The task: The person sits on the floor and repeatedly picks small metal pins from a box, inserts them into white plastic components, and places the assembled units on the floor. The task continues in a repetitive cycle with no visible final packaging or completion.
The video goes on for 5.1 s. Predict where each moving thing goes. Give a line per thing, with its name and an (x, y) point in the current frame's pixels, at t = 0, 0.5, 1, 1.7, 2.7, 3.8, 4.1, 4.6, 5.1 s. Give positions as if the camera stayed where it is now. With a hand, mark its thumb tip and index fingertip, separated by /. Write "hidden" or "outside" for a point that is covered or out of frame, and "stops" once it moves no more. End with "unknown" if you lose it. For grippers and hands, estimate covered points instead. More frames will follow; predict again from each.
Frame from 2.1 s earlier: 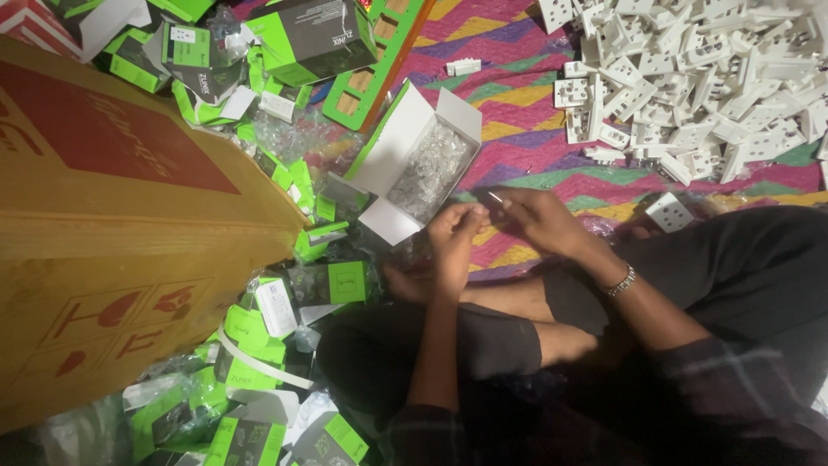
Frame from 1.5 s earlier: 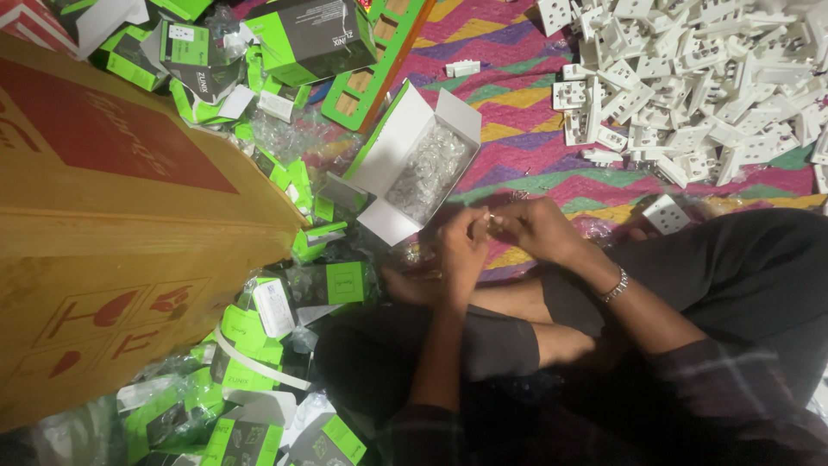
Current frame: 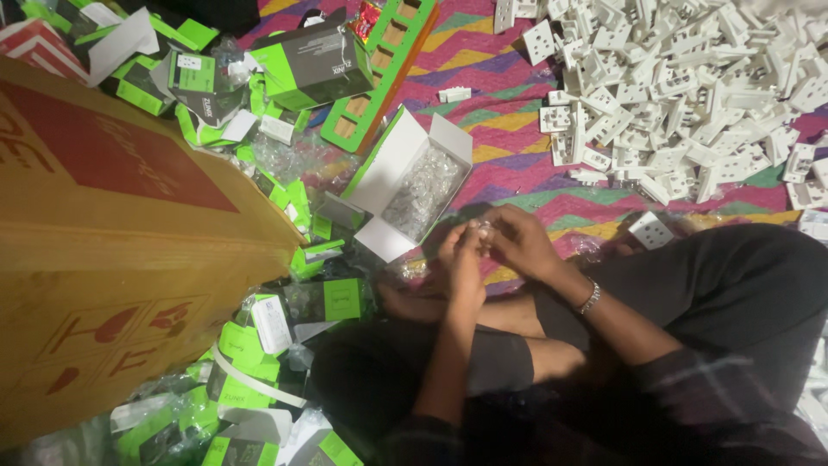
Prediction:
small clear packet of screws: hidden hidden hidden hidden hidden hidden (426, 216) (469, 221) (477, 214)
left hand: (472, 224)/(476, 224) (476, 227)/(481, 227) (477, 222)/(487, 231) (448, 226)/(458, 227) (413, 206)/(408, 206) (426, 218)/(423, 211) (432, 216)/(429, 206) (468, 218)/(463, 203) (474, 215)/(477, 213)
right hand: (484, 232)/(483, 223) (487, 228)/(483, 227) (488, 226)/(488, 228) (476, 278)/(480, 274) (514, 221)/(514, 205) (508, 199)/(521, 211) (510, 198)/(523, 209) (484, 235)/(482, 232) (497, 218)/(496, 221)

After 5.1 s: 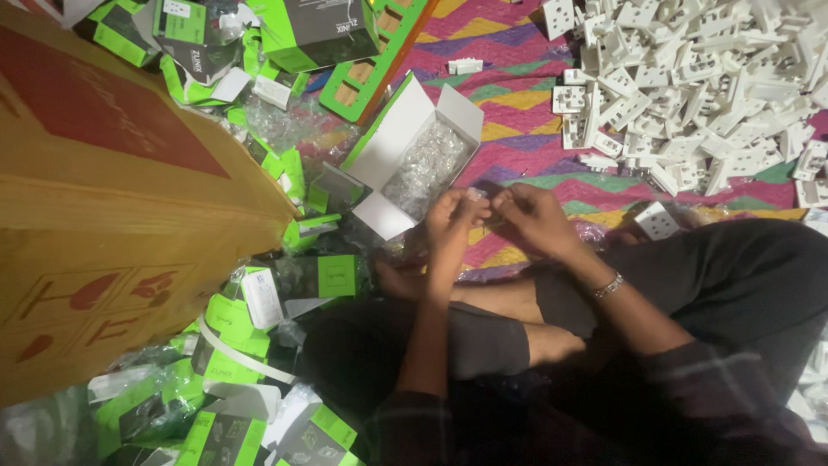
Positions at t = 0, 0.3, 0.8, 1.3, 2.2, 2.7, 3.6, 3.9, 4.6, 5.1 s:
small clear packet of screws: (477, 197) (482, 205) (491, 209) (499, 213) (478, 212) (491, 211) (491, 212) (490, 217) hidden hidden
left hand: (475, 198)/(477, 196) (483, 204)/(487, 200) (486, 210)/(493, 198) (501, 221)/(495, 213) (483, 214)/(484, 209) (490, 212)/(490, 216) (490, 216)/(492, 205) (489, 218)/(493, 203) (481, 219)/(475, 220) (433, 179)/(434, 171)
right hand: (498, 202)/(496, 205) (492, 211)/(485, 209) (496, 209)/(489, 209) (511, 194)/(505, 188) (487, 210)/(482, 209) (492, 206)/(491, 210) (535, 161)/(534, 169) (534, 161)/(532, 170) (555, 150)/(547, 165) (482, 226)/(472, 213)

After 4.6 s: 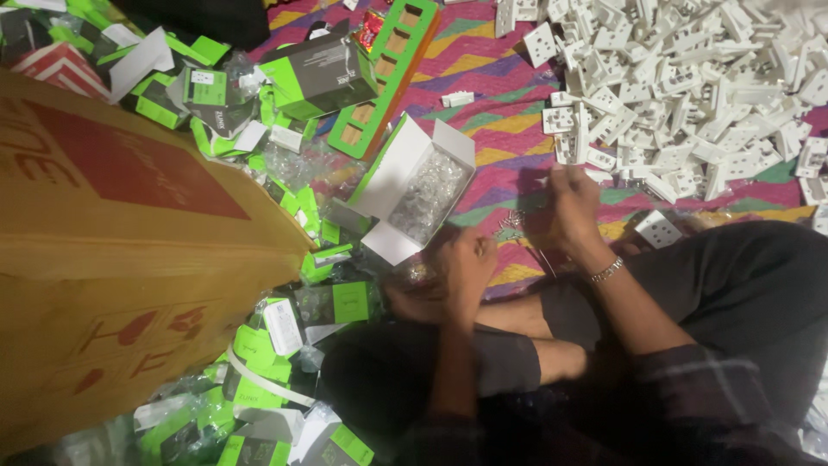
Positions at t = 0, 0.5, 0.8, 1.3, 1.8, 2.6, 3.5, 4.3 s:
thin metal screwdriver: (542, 260) hidden hidden hidden hidden hidden (493, 219) hidden
small clear packet of screws: hidden hidden hidden hidden (485, 221) (491, 215) (486, 219) (500, 225)
left hand: (490, 236)/(485, 238) (441, 201)/(441, 194) (443, 202)/(445, 205) (457, 218)/(454, 219) (482, 222)/(473, 209) (488, 217)/(488, 210) (483, 215)/(486, 213) (498, 230)/(509, 217)
right hand: (556, 164)/(550, 179) (491, 242)/(481, 231) (498, 222)/(492, 222) (486, 219)/(475, 213) (497, 213)/(495, 216) (500, 215)/(496, 207) (499, 226)/(486, 204) (500, 228)/(491, 229)

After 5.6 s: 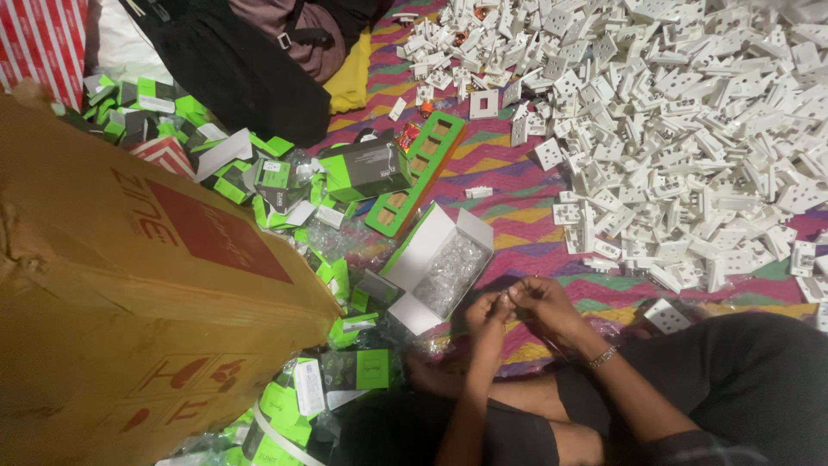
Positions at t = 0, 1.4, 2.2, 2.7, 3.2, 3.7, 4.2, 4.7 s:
small clear packet of screws: (507, 296) (523, 309) hidden hidden hidden hidden hidden hidden
left hand: (506, 296)/(510, 297) (524, 312)/(523, 307) (484, 307)/(478, 311) (441, 285)/(439, 283) (448, 297)/(448, 286) (454, 279)/(450, 271) (532, 321)/(530, 311) (522, 312)/(520, 295)
right hand: (513, 292)/(510, 296) (558, 251)/(554, 262) (547, 257)/(543, 264) (490, 360)/(476, 345) (492, 350)/(477, 337) (527, 333)/(513, 308) (535, 319)/(532, 318) (529, 316)/(529, 317)

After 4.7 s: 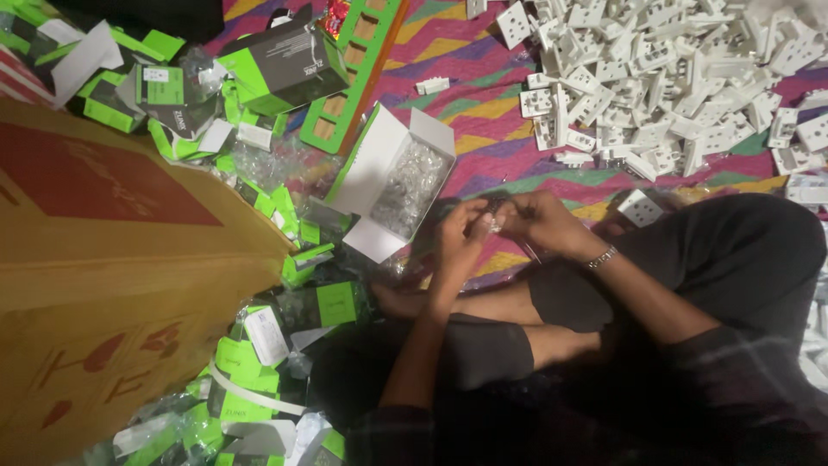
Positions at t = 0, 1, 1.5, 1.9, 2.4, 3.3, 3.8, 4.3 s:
thin metal screwdriver: (532, 250) (509, 228) (496, 215) hidden hidden hidden (525, 243) (525, 243)
small clear packet of screws: (492, 223) (487, 208) (490, 221) (495, 224) (512, 229) hidden hidden hidden
left hand: (491, 222)/(487, 205) (480, 209)/(482, 204) (488, 215)/(491, 212) (485, 220)/(491, 208) (514, 233)/(510, 229) (525, 260)/(516, 250) (483, 218)/(490, 199) (482, 225)/(477, 220)
right hand: (498, 225)/(498, 226) (502, 209)/(487, 201) (496, 230)/(477, 200) (495, 226)/(479, 221) (512, 199)/(498, 203) (545, 152)/(541, 176) (524, 164)/(527, 182) (568, 141)/(556, 158)

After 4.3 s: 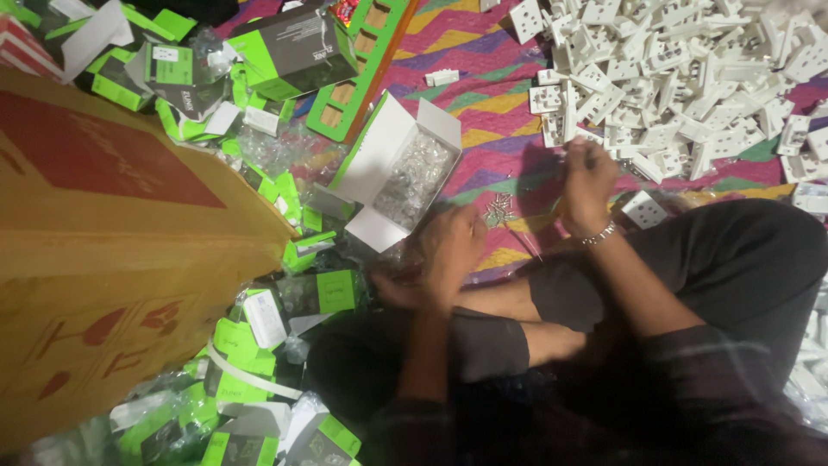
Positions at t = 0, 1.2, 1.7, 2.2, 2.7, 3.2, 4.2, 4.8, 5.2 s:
thin metal screwdriver: (527, 241) (524, 211) (517, 209) (520, 227) (524, 246) (512, 236) (489, 217) (493, 222) hidden
small clear packet of screws: hidden hidden hidden (499, 227) (499, 219) (506, 215) (477, 214) (484, 221) hidden
left hand: (484, 221)/(479, 216) (404, 197)/(403, 201) (415, 195)/(415, 190) (500, 222)/(499, 210) (498, 223)/(500, 219) (503, 219)/(504, 224) (473, 204)/(481, 213) (480, 214)/(483, 212) (499, 229)/(508, 220)
right hand: (574, 140)/(561, 157) (519, 224)/(517, 211) (509, 219)/(507, 211) (502, 227)/(505, 232) (506, 219)/(505, 220) (509, 217)/(507, 225) (498, 232)/(487, 202) (501, 235)/(486, 219) (518, 214)/(506, 194)

